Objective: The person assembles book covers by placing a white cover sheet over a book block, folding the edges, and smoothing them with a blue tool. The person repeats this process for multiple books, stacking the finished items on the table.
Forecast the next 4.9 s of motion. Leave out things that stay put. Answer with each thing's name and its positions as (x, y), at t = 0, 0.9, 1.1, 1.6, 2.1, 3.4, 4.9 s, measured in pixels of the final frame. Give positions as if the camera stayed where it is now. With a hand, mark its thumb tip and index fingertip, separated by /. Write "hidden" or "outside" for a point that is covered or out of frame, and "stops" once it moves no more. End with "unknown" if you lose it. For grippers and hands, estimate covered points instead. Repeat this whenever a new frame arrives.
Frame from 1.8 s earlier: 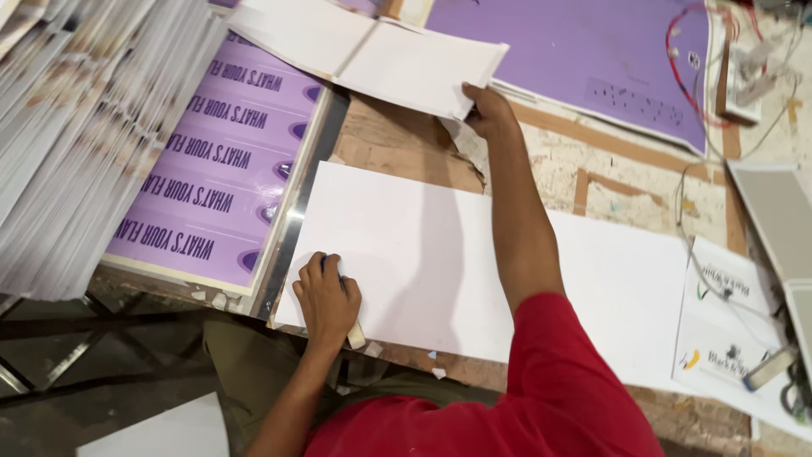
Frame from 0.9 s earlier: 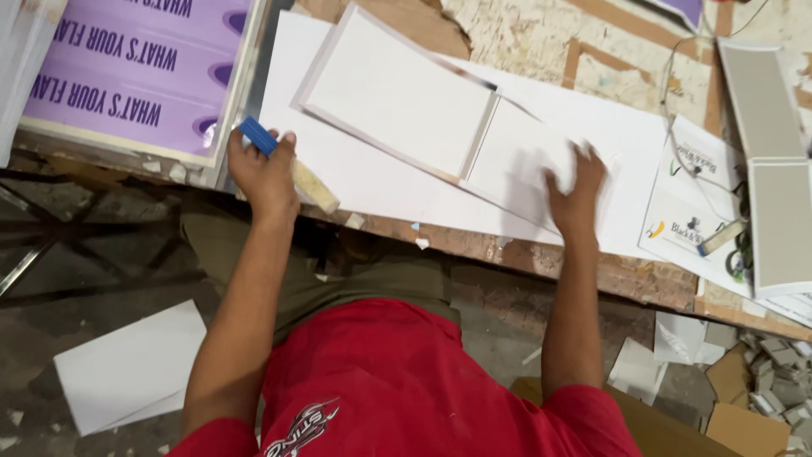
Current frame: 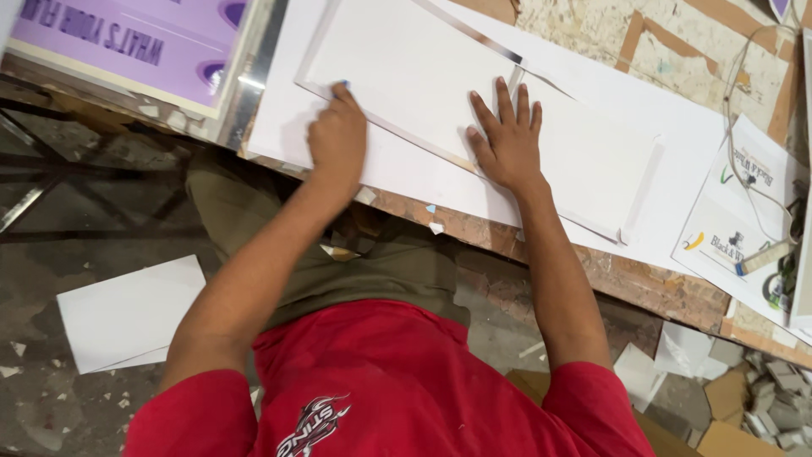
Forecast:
white two-panel book cover with printed outside: (492, 117) (515, 134) (514, 124) (514, 124) (520, 138) (460, 104) (392, 86)
blue and cream smoothing tool: (341, 127) (295, 55) (299, 38) (301, 206) outside (370, 34) (334, 195)
left hand: (343, 110)/(330, 85) (323, 56)/(344, 44) (322, 46)/(346, 33) (323, 219)/(353, 200) outside (377, 32)/(375, 1) (333, 136)/(344, 135)
right hand: (471, 131)/(473, 98) (422, 142)/(427, 97) (415, 144)/(423, 99) (416, 131)/(425, 89) (420, 144)/(433, 93) (429, 94)/(459, 53) (442, 73)/(454, 51)

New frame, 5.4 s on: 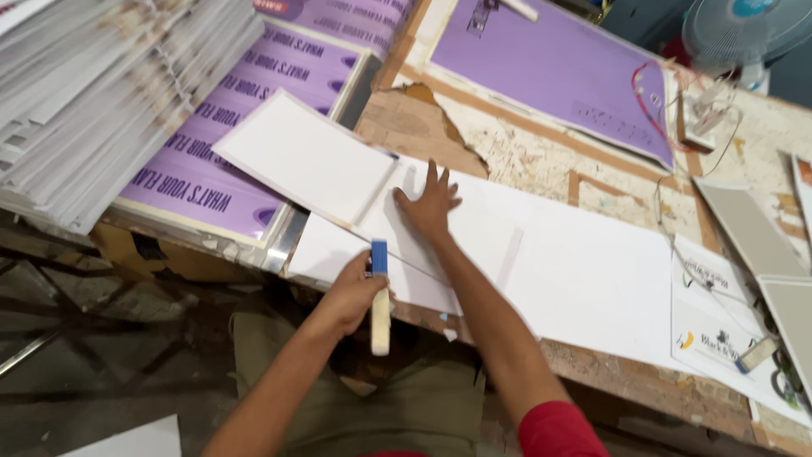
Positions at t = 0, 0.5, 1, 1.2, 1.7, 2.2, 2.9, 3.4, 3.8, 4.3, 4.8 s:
blue and cream smoothing tool: (379, 296) (337, 223) (458, 285) (465, 308) (398, 317) (339, 266) (450, 320) (375, 180) (415, 169) (460, 206) (446, 197)
left hand: (385, 279)/(385, 258) (338, 236)/(326, 199) (456, 292)/(453, 257) (468, 310)/(466, 278) (407, 305)/(400, 280) (344, 260)/(328, 239) (460, 326)/(457, 296) (377, 188)/(371, 163) (419, 169)/(414, 155) (462, 199)/(459, 190) (452, 197)/(449, 185)
right hand: (394, 192)/(433, 158) (410, 190)/(434, 159) (412, 186)/(440, 157) (412, 204)/(438, 168) (410, 216)/(435, 175) (407, 223)/(434, 176) (408, 219)/(439, 172) (471, 243)/(517, 214) (475, 234)/(512, 214) (493, 242)/(509, 220) (494, 245)/(512, 223)

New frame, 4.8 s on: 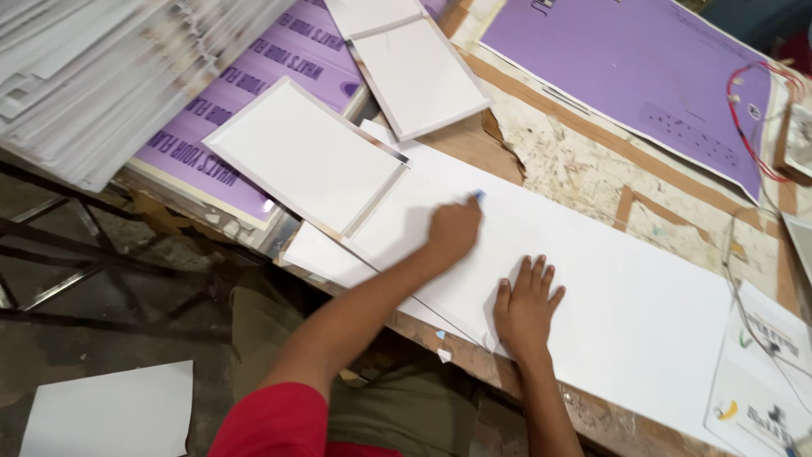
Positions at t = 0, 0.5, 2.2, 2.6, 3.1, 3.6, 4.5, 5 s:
white two-panel book cover with printed outside: (377, 201) (377, 201) (368, 211) (354, 217) (357, 224) (353, 222) (346, 212) (346, 212)
blue and cream smoothing tool: (463, 216) (486, 258) hidden (490, 215) (491, 222) (489, 231) (480, 289) (475, 299)
left hand: (469, 217)/(468, 203) (496, 265)/(496, 248) unknown
right hand: (505, 279)/(531, 257) (506, 280)/(529, 256) (499, 324)/(508, 314) (494, 327)/(498, 322) (495, 327)/(498, 317) (496, 325)/(499, 316) (506, 317)/(515, 304) (494, 335)/(508, 262)

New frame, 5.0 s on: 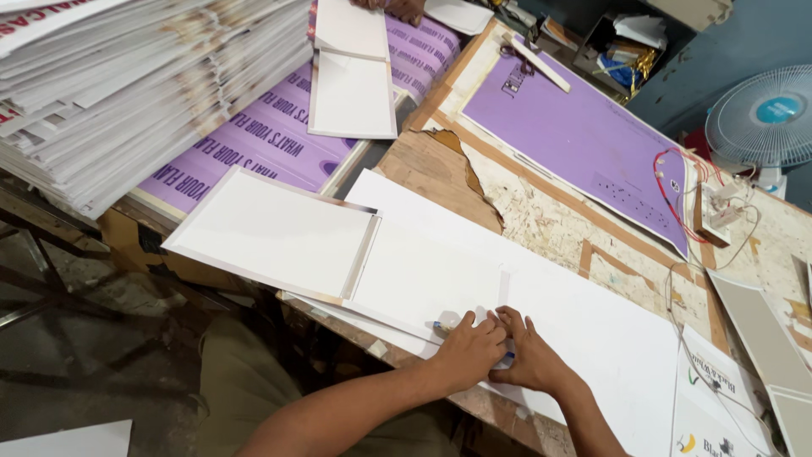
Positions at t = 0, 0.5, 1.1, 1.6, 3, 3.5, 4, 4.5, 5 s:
white two-panel book cover with printed outside: (363, 258) (363, 258) (354, 258) (354, 259) (359, 256) (349, 259) (345, 263) (347, 284) (362, 221)
blue and cream smoothing tool: (469, 343) (466, 343) (471, 310) (473, 307) (472, 371) (464, 353) (580, 344) (585, 337) (585, 337)
left hand: (487, 361)/(490, 352) (486, 369)/(486, 364) (492, 339)/(495, 330) (496, 328)/(496, 325) (484, 384)/(493, 381) (477, 364)/(490, 338) (210, 239)/(168, 222) (152, 256)/(156, 261) (124, 251)/(144, 251)
right hand: (489, 377)/(499, 308) (496, 381)/(498, 296) (494, 354)/(497, 304) (504, 340)/(497, 297) (498, 286)/(517, 263) (495, 375)/(492, 354) (545, 360)/(571, 351) (494, 328)/(509, 327) (532, 305)/(537, 298)

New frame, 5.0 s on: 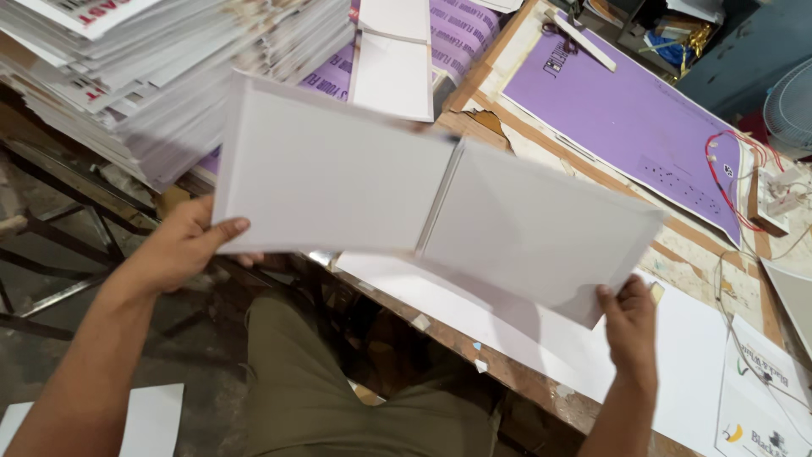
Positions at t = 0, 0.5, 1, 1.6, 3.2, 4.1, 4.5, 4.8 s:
white two-panel book cover with printed outside: (440, 197) (344, 73) outside (428, 87) outside outside stops
white two-panel book cover with folded edges: (393, 37) (393, 37) (393, 37) (393, 37) (393, 37) (393, 37) (422, 44) (426, 43)
right hand: (604, 281)/(607, 276) outside (433, 299)/(436, 252) (472, 233)/(419, 222) (366, 285)/(369, 258) (412, 190)/(388, 189) (427, 175)/(409, 172) (437, 171)/(418, 170)

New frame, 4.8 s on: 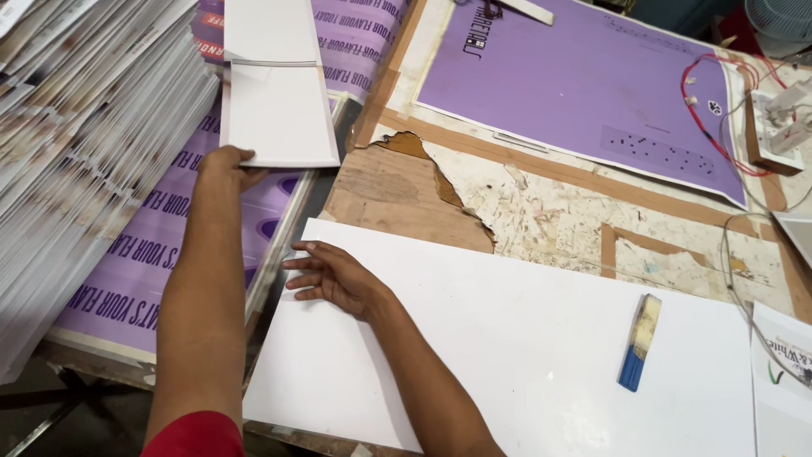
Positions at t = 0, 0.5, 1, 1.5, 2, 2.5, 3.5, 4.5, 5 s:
blue and cream smoothing tool: (639, 341) (639, 341) (639, 341) (639, 341) (639, 341) (706, 301) (342, 299) (258, 358) (265, 346)
white two-panel book cover with folded edges: (274, 63) (272, 98) (337, 293) (453, 378) (486, 421) (484, 400) (502, 410) (482, 393) (489, 389)
left hand: (255, 150)/(250, 155) (170, 248)/(188, 219) (116, 413)/(137, 395) (276, 290)/(268, 272) (609, 368)/(585, 360) (712, 308)/(707, 278) (362, 312)/(358, 271) (280, 363)/(309, 359) (272, 355)/(313, 334)
right hand: (314, 248)/(295, 250) (426, 219)/(368, 207) (462, 244)/(444, 233) outside/(586, 441) outside outside/(588, 442) (541, 387)/(560, 354) (410, 355)/(420, 314) (408, 362)/(419, 317)

